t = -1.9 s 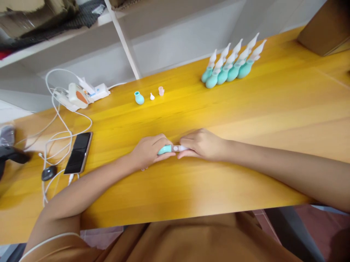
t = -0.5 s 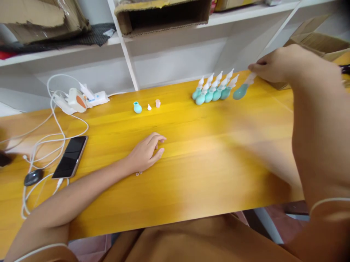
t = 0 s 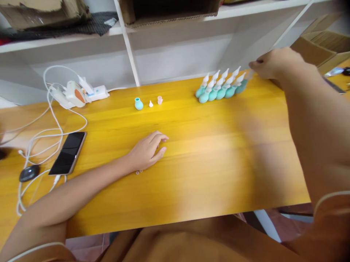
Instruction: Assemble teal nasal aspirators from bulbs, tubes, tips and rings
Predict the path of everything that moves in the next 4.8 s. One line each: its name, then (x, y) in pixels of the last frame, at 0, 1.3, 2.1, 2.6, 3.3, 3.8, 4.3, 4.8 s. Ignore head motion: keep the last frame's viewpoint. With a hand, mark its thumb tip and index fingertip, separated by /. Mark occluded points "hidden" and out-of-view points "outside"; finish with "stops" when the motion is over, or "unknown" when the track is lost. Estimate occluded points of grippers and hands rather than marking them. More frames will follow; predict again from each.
white nozzle tip: (151, 104) (151, 104) (157, 125) (167, 143) (170, 145) stops
small clear ring: (141, 171) (141, 171) hidden hidden (166, 147) hidden hidden hidden
left hand: (164, 148)/(167, 141) (163, 145)/(166, 141) (139, 169)/(141, 170) (158, 148)/(157, 146) (170, 150)/(164, 143) stops

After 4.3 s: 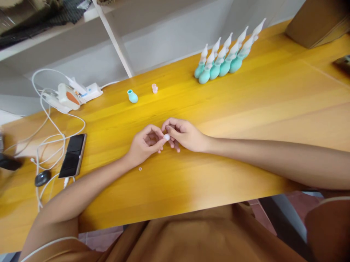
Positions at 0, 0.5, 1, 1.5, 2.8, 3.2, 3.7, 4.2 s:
clear connector tube: (155, 88) (155, 88) (155, 88) (155, 88) (155, 88) (155, 88) (163, 99) (170, 128)
left hand: (169, 140)/(161, 138) (168, 141)/(160, 137) (169, 140)/(160, 137) (161, 135)/(159, 133) (135, 166)/(137, 169) (145, 149)/(147, 149) (165, 141)/(160, 137) (170, 147)/(166, 139)
right hand: (161, 129)/(163, 132) (161, 129)/(163, 131) (161, 130)/(163, 131) (165, 126)/(163, 130) (169, 115)/(166, 114) (161, 96)/(157, 85) (160, 99)/(163, 99) (171, 126)/(173, 123)

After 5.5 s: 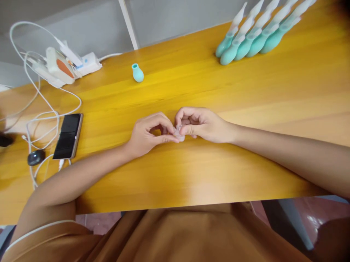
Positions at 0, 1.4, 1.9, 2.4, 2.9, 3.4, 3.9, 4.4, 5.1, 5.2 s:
white nozzle tip: (182, 138) (182, 138) (182, 138) (181, 113) (179, 116) (180, 120) (181, 121) (180, 124) (178, 118) (179, 119)
clear connector tube: (179, 130) (180, 126) (165, 114) (164, 117) (167, 118) (167, 119) (168, 122) (169, 126) (167, 120) (167, 121)
left hand: (181, 142)/(174, 135) (179, 144)/(172, 123) (170, 119)/(163, 114) (170, 121)/(162, 115) (173, 121)/(165, 117) (175, 122)/(166, 118) (176, 126)/(169, 122) (175, 130)/(171, 125) (174, 124)/(167, 120) (175, 125)/(167, 120)
right hand: (176, 133)/(180, 129) (179, 129)/(182, 122) (178, 123)/(173, 120) (178, 121)/(178, 116) (178, 124)/(179, 116) (179, 127)/(177, 121) (180, 126)/(178, 121) (181, 130)/(178, 126) (182, 114)/(185, 120) (182, 115)/(188, 124)

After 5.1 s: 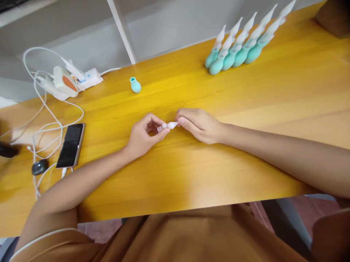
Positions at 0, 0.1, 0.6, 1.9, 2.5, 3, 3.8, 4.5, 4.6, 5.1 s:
teal bulb: (136, 86) (136, 86) (136, 86) (136, 86) (134, 86) (131, 90) (158, 130) (152, 122) (153, 123) (157, 126)
white nozzle tip: (173, 125) (173, 126) (174, 129) (172, 116) (173, 112) (175, 111) (177, 112) (175, 118) (175, 119) (176, 124)
clear connector tube: (163, 127) (164, 128) (166, 131) (163, 117) (164, 114) (165, 111) (167, 113) (166, 118) (166, 120) (168, 125)
left hand: (170, 131)/(163, 127) (171, 132)/(164, 127) (172, 135)/(166, 132) (144, 106)/(146, 97) (141, 102)/(138, 87) (133, 98)/(134, 92) (155, 131)/(162, 127) (162, 121)/(160, 121) (164, 122)/(161, 121) (165, 129)/(164, 124)
right hand: (177, 121)/(180, 127) (177, 122)/(183, 130) (177, 129)/(185, 134) (173, 109)/(181, 124) (176, 105)/(184, 120) (177, 104)/(184, 119) (181, 104)/(189, 120) (177, 112)/(188, 126) (176, 113)/(189, 127) (170, 129)/(186, 132)

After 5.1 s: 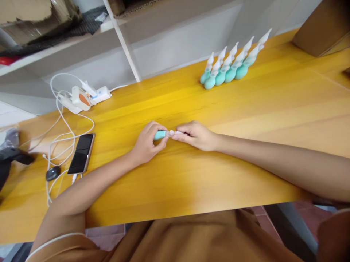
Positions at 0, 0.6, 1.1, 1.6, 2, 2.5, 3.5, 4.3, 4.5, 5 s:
teal bulb: (160, 135) (164, 142) (165, 143) (166, 149) (162, 143) (163, 143) outside (256, 62) stops
white nozzle tip: (177, 133) (180, 142) (180, 142) (181, 146) (179, 136) (179, 138) outside (269, 33) (271, 39) (274, 42)
clear connector tube: (170, 134) (173, 142) (173, 142) (175, 147) (172, 139) (172, 139) outside (263, 46) (265, 49) (267, 52)
left hand: (167, 137)/(166, 133) (171, 147)/(169, 139) (171, 147)/(168, 140) (174, 156)/(171, 147) (174, 147)/(169, 140) (173, 146)/(168, 139) (170, 145)/(173, 139) stops
right hand: (171, 137)/(186, 140) (174, 151)/(182, 146) (174, 151)/(184, 146) (178, 154)/(184, 149) (177, 139)/(184, 142) (175, 143)/(180, 145) outside (264, 40)/(278, 49) (266, 41)/(280, 49) (308, 0)/(297, 0)

